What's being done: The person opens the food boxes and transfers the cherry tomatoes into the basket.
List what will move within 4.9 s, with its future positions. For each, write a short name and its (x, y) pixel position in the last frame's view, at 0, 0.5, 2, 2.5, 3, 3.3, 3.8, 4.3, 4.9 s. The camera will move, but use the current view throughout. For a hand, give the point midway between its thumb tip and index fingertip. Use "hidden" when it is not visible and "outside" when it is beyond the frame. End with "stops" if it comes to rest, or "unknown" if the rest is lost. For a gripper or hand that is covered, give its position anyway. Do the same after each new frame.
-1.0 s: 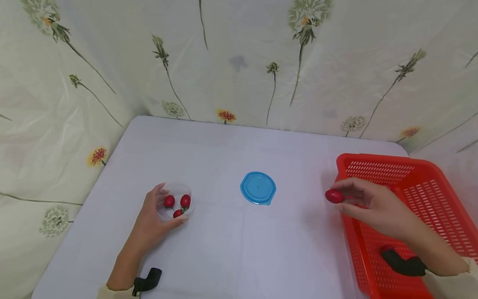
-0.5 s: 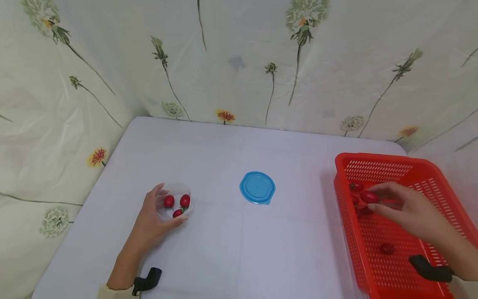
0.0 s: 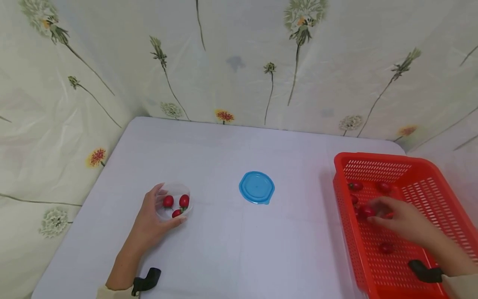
red cherry tomato: (366, 212) (364, 216) hidden (362, 222) stops
right hand: (372, 212) (367, 215) (252, 184) (198, 199) (173, 214) (170, 218) (171, 224) (184, 219) (183, 211)

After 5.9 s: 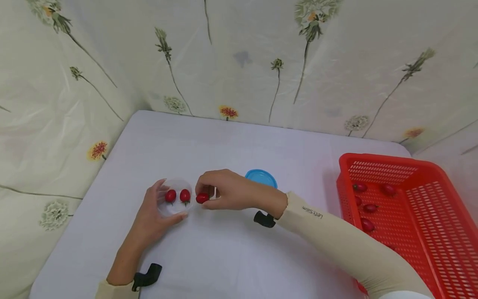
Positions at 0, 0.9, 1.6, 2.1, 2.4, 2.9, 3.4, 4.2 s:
red cherry tomato: (202, 198) (264, 195) (327, 191) (364, 187) (370, 193) (367, 203) (371, 205) (373, 209)
right hand: (211, 200) (271, 198) (330, 193) (364, 188) (372, 194) (367, 204) (364, 208) (364, 181)

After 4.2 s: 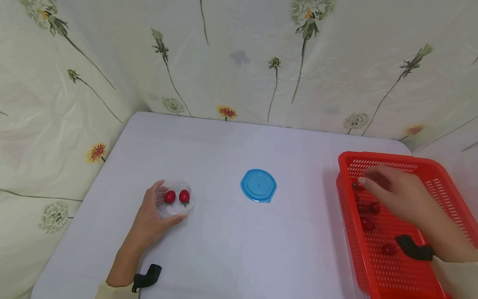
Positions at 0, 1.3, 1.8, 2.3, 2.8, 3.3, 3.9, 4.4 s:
red cherry tomato: (184, 196) hidden hidden (171, 209) (171, 208) (176, 205) (197, 204) (224, 200)
right hand: (363, 179) (181, 202) (171, 208) (177, 215) (180, 210) (186, 207) (206, 206) (232, 201)

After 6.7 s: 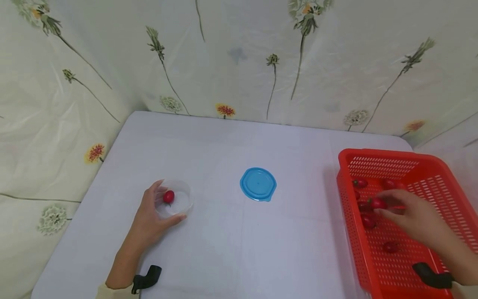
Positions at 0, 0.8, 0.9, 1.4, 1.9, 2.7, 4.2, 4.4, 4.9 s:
red cherry tomato: (378, 204) (372, 212) stops
red cherry tomato: (169, 197) (169, 197) (169, 197) (169, 197) (169, 197) (169, 197) (169, 208) (171, 206) (198, 202)
right hand: (379, 204) (376, 210) (377, 208) (364, 176) (261, 178) (173, 198) (178, 211) (181, 208) (207, 203)

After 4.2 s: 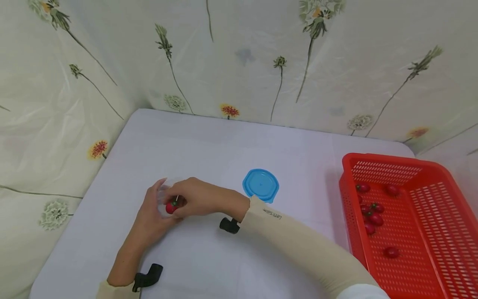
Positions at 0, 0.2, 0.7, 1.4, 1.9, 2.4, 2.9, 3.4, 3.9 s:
red cherry tomato: (172, 207) (175, 205) (202, 202) (253, 201) (313, 200) (361, 205) (378, 214) (373, 216) hidden
right hand: (182, 210) (185, 207) (212, 203) (260, 204) (317, 201) (362, 206) (382, 215) (375, 216) (375, 213)

